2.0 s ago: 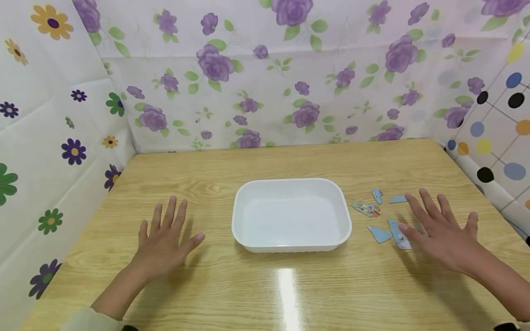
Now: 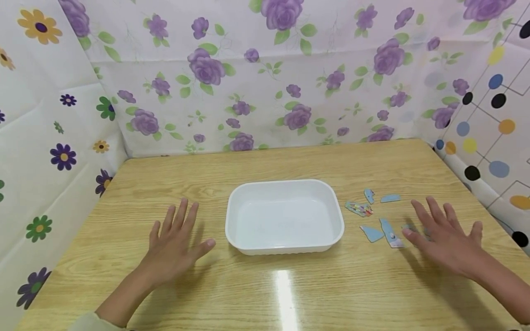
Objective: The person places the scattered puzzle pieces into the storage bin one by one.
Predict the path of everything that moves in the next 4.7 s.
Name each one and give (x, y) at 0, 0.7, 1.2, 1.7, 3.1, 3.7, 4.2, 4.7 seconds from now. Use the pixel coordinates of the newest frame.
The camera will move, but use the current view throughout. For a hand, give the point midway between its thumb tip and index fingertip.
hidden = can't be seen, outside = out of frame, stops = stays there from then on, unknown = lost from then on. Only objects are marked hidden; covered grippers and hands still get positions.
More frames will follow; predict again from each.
left hand: (203, 218) (214, 221) (222, 223) (226, 225) (235, 222) stops
right hand: (402, 211) (413, 206) (418, 201) (421, 206) (430, 226) (424, 222) (421, 220) (420, 218)

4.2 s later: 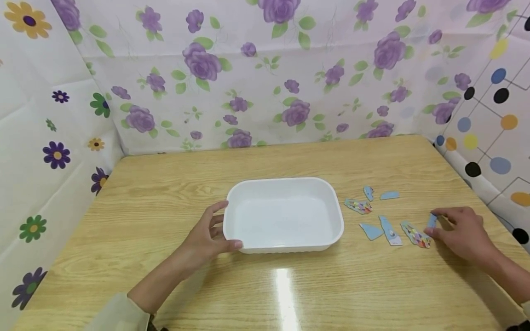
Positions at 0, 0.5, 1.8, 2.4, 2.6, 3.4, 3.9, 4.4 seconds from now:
light blue notched puzzle piece: (432, 222) (433, 219) (421, 197) (399, 183) (391, 181) (365, 170) (349, 165) (329, 169)
right hand: (420, 218) (420, 215) (410, 194) (391, 179) (383, 178) (358, 169) (342, 162) (324, 165)

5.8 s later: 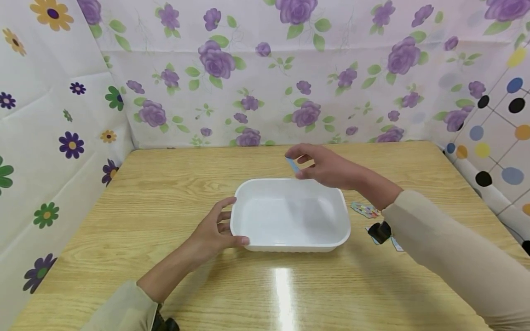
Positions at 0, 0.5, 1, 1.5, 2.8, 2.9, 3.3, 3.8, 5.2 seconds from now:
light blue notched puzzle piece: (293, 165) (272, 177) (262, 186) (256, 199) (249, 213) stops
right hand: (287, 165) (267, 177) (257, 187) (251, 199) (267, 184) (270, 184) (286, 181) (308, 172) (352, 171)

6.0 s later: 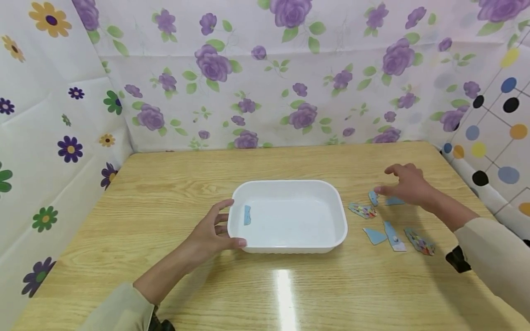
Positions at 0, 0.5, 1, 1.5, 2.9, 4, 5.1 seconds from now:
light blue tapered puzzle piece: (395, 201) (395, 201) (395, 201) (394, 201) (385, 196) (385, 203) (389, 208)
right hand: (374, 179) (382, 189) (386, 199) (387, 200) (378, 196) (379, 202) (385, 206)

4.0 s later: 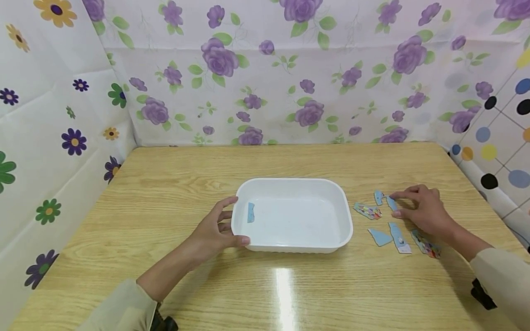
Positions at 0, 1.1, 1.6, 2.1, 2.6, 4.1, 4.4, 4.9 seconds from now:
light blue tapered puzzle piece: (393, 204) (397, 209) (401, 201) (397, 185) (385, 178) (343, 167) (334, 168) (317, 170)
right hand: (385, 203) (391, 207) (395, 199) (391, 183) (380, 176) (338, 166) (330, 168) (313, 170)

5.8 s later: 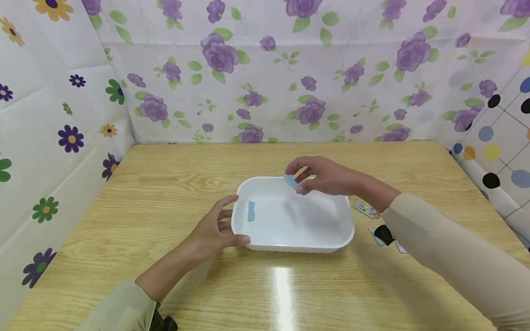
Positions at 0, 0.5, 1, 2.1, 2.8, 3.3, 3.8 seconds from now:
light blue tapered puzzle piece: (291, 181) (269, 193) (267, 211) stops
right hand: (287, 183) (267, 193) (269, 192) (336, 163) (372, 170) (376, 181) (374, 190)

